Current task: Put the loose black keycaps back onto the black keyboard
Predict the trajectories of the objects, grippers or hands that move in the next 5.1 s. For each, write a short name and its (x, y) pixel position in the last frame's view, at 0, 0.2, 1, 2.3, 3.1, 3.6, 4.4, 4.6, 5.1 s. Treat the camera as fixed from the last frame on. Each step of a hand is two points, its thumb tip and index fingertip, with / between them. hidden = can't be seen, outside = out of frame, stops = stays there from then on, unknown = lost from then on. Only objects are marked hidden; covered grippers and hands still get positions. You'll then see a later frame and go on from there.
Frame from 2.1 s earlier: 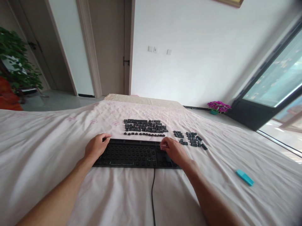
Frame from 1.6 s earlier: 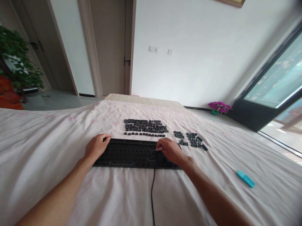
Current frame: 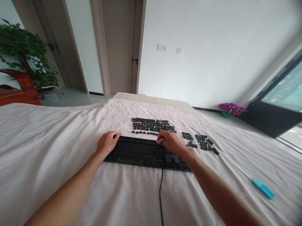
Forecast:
pink cleaning cloth: (160, 140) (155, 141) (141, 148) (188, 151) (186, 150) (154, 146) (129, 143) (135, 142) (122, 147)
left hand: (118, 135)/(120, 136) (118, 135)/(120, 136) (118, 135)/(120, 136) (118, 136)/(119, 133) (113, 131)/(116, 131) (113, 131)/(116, 131) (108, 128)/(115, 131) stops
right hand: (164, 141)/(159, 142) (160, 141)/(154, 143) (146, 147)/(140, 150) (184, 148)/(186, 149) (182, 148)/(184, 149) (151, 146)/(151, 147) (131, 143)/(128, 145) (136, 142)/(133, 144) (124, 146)/(121, 149)

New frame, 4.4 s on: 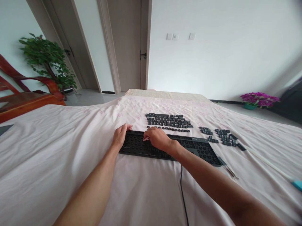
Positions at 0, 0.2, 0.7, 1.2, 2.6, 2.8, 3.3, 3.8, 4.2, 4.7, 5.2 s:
pink cleaning cloth: (146, 138) (152, 137) (141, 141) (146, 140) (164, 140) (165, 140) (164, 141) (162, 139) (161, 141) (160, 142) (154, 146)
left hand: (126, 124)/(132, 126) (127, 124)/(132, 127) (127, 124)/(132, 127) (127, 125)/(132, 127) (130, 126)/(133, 126) (131, 126)/(133, 127) (150, 129)/(154, 128) (144, 125)/(147, 121) (159, 137)/(159, 138) (155, 136)/(155, 136) (135, 130)/(136, 129)
right hand: (148, 138)/(146, 140) (154, 137)/(150, 139) (143, 140)/(140, 143) (148, 139)/(145, 142) (163, 143)/(164, 142) (164, 142)/(166, 141) (162, 138)/(162, 140) (161, 138)/(162, 140) (159, 139)/(161, 139) (160, 139)/(159, 140) (154, 146)/(150, 143)

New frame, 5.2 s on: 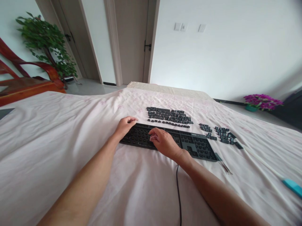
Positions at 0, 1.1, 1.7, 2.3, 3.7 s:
pink cleaning cloth: (153, 137) (156, 136) (181, 138) (185, 142) (228, 160)
right hand: (154, 138)/(150, 135) (159, 136)/(155, 137) (184, 139)/(179, 141) (188, 143)/(182, 145) (225, 154)/(224, 156)

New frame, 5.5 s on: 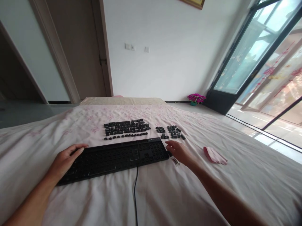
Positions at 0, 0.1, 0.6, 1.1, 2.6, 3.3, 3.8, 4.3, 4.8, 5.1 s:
right hand: (168, 146)/(165, 143) (166, 147)/(163, 143) (171, 153)/(164, 146) (176, 161)/(167, 148) (163, 128)/(162, 128) (165, 124)/(163, 123) (166, 125)/(163, 124) (161, 126)/(158, 127) (157, 126)/(157, 126) (157, 125)/(156, 124)

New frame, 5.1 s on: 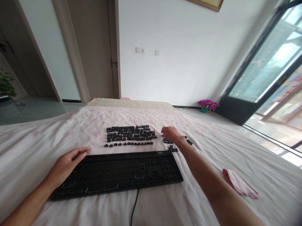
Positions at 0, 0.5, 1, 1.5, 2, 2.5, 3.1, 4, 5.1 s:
black keycap: (163, 135) (143, 147) (130, 157) (130, 157) (131, 156) (139, 148) (153, 148) (160, 153) (147, 154)
left hand: (87, 153)/(89, 151) (109, 152)/(111, 150) (129, 158)/(126, 159) (128, 158)/(126, 158) (127, 156)/(127, 158) (89, 144)/(88, 145) (86, 151)/(85, 151) stops
right hand: (164, 135)/(162, 133) (146, 148)/(148, 146) (133, 158)/(134, 158) (132, 160)/(130, 156) (133, 157)/(132, 156) (140, 150)/(141, 150) (154, 148)/(152, 147) (161, 153)/(159, 152) (148, 153)/(147, 154)

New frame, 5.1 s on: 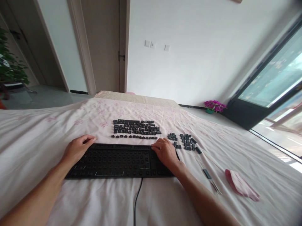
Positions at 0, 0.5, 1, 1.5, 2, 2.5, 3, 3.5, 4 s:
right hand: (153, 147)/(152, 148) (155, 153)/(153, 151) (155, 153)/(151, 151) (171, 143)/(162, 139) (176, 135)/(170, 136) (176, 132)/(171, 132) (177, 133)/(172, 133) (181, 132)/(174, 131) (179, 134)/(172, 134)

